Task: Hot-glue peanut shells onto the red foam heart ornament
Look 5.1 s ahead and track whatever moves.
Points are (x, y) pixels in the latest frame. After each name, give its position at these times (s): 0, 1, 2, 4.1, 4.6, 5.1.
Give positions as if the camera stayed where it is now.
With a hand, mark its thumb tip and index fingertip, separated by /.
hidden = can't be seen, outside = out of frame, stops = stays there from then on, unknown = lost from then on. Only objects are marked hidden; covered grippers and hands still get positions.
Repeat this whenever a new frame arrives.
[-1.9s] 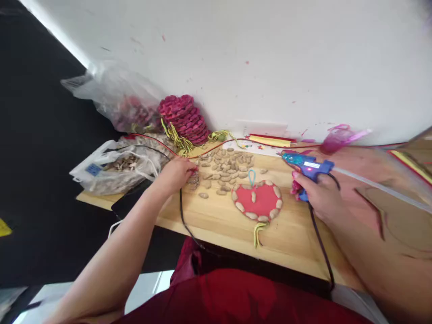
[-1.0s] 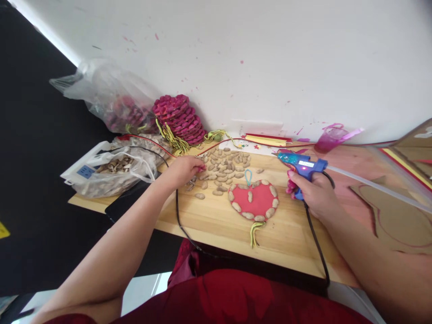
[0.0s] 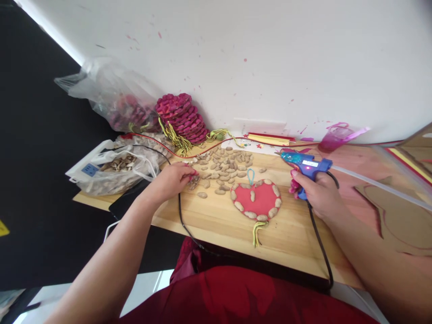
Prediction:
blue hot glue gun: (307, 167) (308, 165) (308, 166) (419, 180) outside outside
left hand: (189, 176)/(198, 176) (197, 170)/(201, 168) (193, 170)/(198, 171) unknown
right hand: (286, 170)/(291, 178) (287, 170)/(293, 177) (286, 170)/(292, 178) (362, 175)/(361, 183) (431, 206)/(414, 222) outside

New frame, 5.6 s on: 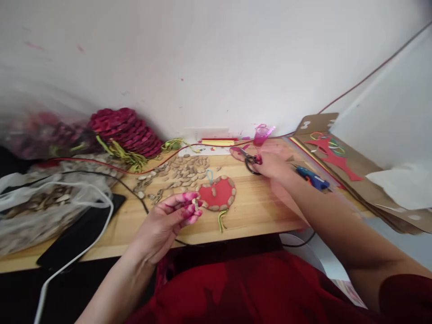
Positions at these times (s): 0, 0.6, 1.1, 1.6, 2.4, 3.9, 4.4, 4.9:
black-handled scissors: (250, 161) (251, 174) (221, 195) (229, 186) (230, 188) (223, 211) (225, 211) (236, 212)
peanut shell: (196, 204) (192, 200) (209, 215) (208, 204) (206, 201) (198, 202) (198, 202) (212, 199)
left hand: (196, 208)/(192, 197) (194, 205)/(190, 194) (210, 218)/(204, 210) (214, 211)/(207, 200) (208, 204)/(201, 199) (203, 205)/(193, 203) (204, 204)/(193, 202) (216, 203)/(207, 197)
right hand: (251, 166)/(255, 166) (250, 188)/(252, 184) (206, 218)/(216, 214) (207, 205)/(213, 205) (212, 207)/(221, 207) (221, 222)/(234, 217) (221, 223)/(237, 219) (235, 220)/(248, 221)

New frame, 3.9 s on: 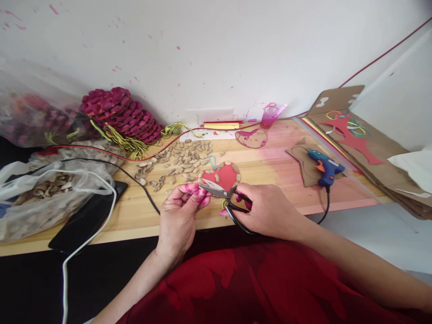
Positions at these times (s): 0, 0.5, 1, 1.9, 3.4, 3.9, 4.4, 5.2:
black-handled scissors: (229, 197) (230, 197) (246, 197) (288, 194) (295, 193) (286, 192) (283, 192) (292, 184)
peanut shell: (202, 187) (202, 187) (217, 184) (248, 179) (250, 177) (248, 177) (248, 179) (219, 174)
left hand: (208, 190)/(197, 189) (208, 189)/(197, 187) (222, 189)/(212, 182) (248, 181)/(246, 175) (251, 179)/(247, 173) (250, 178)/(243, 175) (251, 179)/(244, 176) (225, 175)/(216, 169)
right hand: (227, 208)/(240, 203) (227, 209)/(243, 205) (241, 206)/(255, 207) (266, 205)/(283, 207) (266, 202)/(284, 208) (263, 203)/(280, 207) (267, 202)/(279, 205) (274, 187)/(275, 204)

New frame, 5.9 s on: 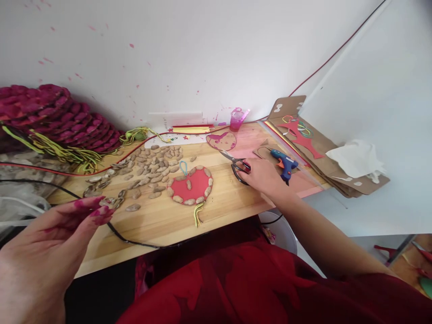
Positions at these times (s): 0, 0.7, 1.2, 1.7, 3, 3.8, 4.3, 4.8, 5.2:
peanut shell: hidden hidden (74, 210) (71, 218) hidden hidden hidden hidden hidden
right hand: (238, 169)/(242, 171) (237, 172)/(237, 170) (233, 178)/(234, 179) (189, 175)/(191, 178) (229, 188)/(233, 186) (229, 192)/(231, 191) stops

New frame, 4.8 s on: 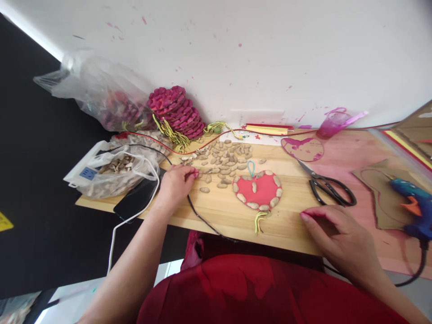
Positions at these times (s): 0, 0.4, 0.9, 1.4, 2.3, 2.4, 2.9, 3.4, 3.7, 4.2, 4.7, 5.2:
left hand: (193, 174)/(196, 174) (190, 173)/(193, 173) (175, 169)/(181, 169) (178, 174)/(182, 173) (183, 172)/(187, 172) (185, 171)/(190, 170) (188, 170)/(192, 170) (179, 166)/(184, 165) (183, 171)/(186, 170) (180, 165)/(186, 162) (185, 166)/(190, 166) (174, 162)/(181, 162)

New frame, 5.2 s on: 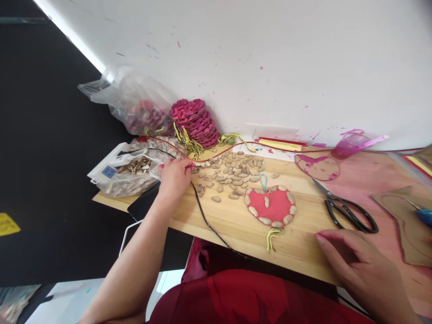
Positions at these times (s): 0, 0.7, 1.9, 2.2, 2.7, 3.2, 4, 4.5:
peanut shell: hidden hidden hidden hidden (205, 162) (208, 186) (202, 190) (204, 188)
left hand: (189, 169)/(194, 169) (193, 172)/(197, 172) (195, 168)/(199, 170) (206, 166)/(207, 166) (204, 163)/(204, 164) (211, 189)/(206, 191) (205, 192)/(202, 196) (204, 192)/(204, 193)

